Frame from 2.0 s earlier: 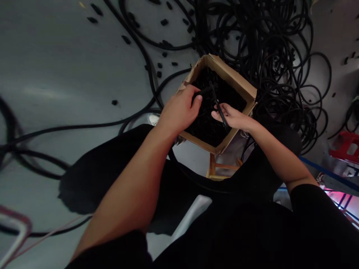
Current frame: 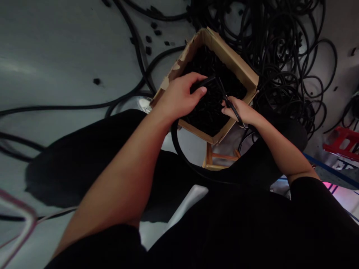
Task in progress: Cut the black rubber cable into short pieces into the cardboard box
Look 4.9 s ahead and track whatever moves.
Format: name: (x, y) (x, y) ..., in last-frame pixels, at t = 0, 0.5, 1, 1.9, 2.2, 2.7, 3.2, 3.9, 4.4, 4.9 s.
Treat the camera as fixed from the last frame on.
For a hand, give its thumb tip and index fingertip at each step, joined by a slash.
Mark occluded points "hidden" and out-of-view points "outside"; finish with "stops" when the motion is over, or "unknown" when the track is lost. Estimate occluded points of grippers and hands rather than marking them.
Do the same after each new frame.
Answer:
long black rubber cable: (177, 146) (182, 157) (179, 149) (170, 149) (171, 149) (171, 152) (180, 148) (178, 148) (177, 149) (172, 149)
left hand: (207, 90)/(209, 84) (219, 100)/(214, 92) (208, 95)/(211, 99) (206, 96)/(210, 100) (208, 95)/(211, 98) (207, 99)/(212, 99) (202, 95)/(206, 94) (216, 101)/(214, 96) (210, 100)/(214, 99) (212, 103)/(213, 110)
right hand: (221, 112)/(223, 108) (217, 112)/(225, 111) (221, 114)/(224, 115) (224, 115)/(227, 113) (222, 116)/(225, 116) (222, 115)/(227, 114) (224, 115)/(231, 114) (220, 114)/(227, 113) (221, 115)/(227, 110) (225, 114)/(227, 107)

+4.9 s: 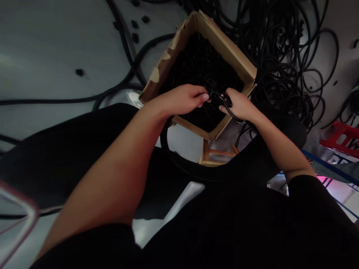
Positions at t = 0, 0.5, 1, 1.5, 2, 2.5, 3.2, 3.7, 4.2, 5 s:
black-handled scissors: (224, 102) (224, 99) (223, 96) (224, 99) (221, 96) (221, 103) (216, 114) (215, 112) (217, 116) (219, 121)
long black rubber cable: (165, 146) (170, 145) (170, 145) (175, 142) (174, 142) (177, 142) (188, 147) (180, 146) (184, 163) (184, 153)
left hand: (206, 97)/(208, 104) (210, 93)/(205, 92) (206, 94)/(205, 87) (196, 85)/(199, 74) (204, 90)/(204, 85) (199, 91)/(203, 81) (208, 112)/(208, 106) (198, 104)/(201, 107) (207, 117)/(208, 117) (199, 114)/(198, 111)
right hand: (221, 108)/(224, 101) (218, 107)/(222, 101) (221, 105)/(224, 103) (218, 110)/(222, 108) (211, 101)/(221, 104) (215, 113)/(219, 109) (214, 117)/(216, 118) (212, 121)/(212, 121) unknown

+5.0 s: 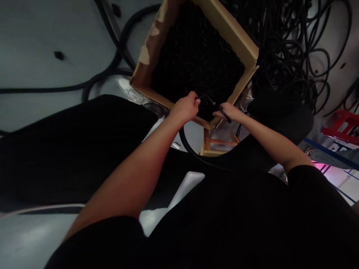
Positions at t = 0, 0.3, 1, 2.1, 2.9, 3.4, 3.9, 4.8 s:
long black rubber cable: (185, 143) (186, 139) (187, 139) (190, 140) (190, 138) (187, 138) (188, 137) (190, 136)
left hand: (197, 101)/(197, 98) (199, 101)/(196, 97) (198, 102)/(195, 100) (204, 106)/(204, 107) (203, 97)/(203, 97) (204, 97)/(204, 99) (202, 96)/(199, 96) (201, 99)/(198, 93)

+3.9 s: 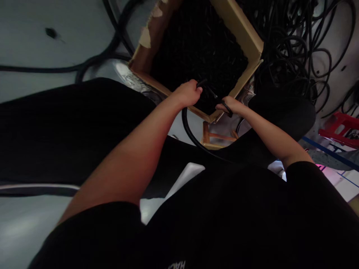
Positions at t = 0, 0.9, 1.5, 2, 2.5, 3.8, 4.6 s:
left hand: (203, 88)/(200, 88) (202, 91)/(199, 86) (207, 93)/(207, 94) (206, 92)/(205, 91) (207, 96)/(208, 94) (207, 96)/(208, 92) (204, 93)/(201, 91)

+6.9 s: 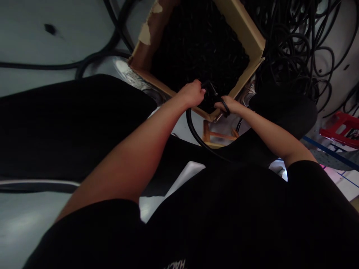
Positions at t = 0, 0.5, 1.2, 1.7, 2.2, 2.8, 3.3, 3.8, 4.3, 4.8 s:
left hand: (205, 91)/(201, 87) (209, 94)/(209, 91) (206, 91)/(205, 88) (206, 92)/(206, 91) (204, 92)/(201, 91) (208, 93)/(206, 94) (206, 92)/(202, 92) (210, 95)/(208, 93) stops

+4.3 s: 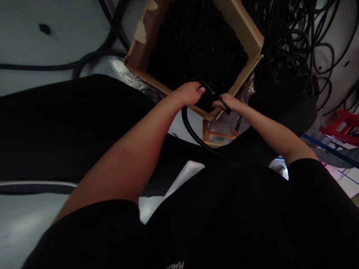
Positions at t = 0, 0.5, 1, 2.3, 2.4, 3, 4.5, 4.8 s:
left hand: (206, 90)/(203, 91) (208, 94)/(205, 92) (205, 93)/(200, 85) (204, 88)/(202, 85) (204, 89)/(198, 84) (208, 93)/(207, 91) (208, 91)/(207, 89) (207, 90)/(202, 89)

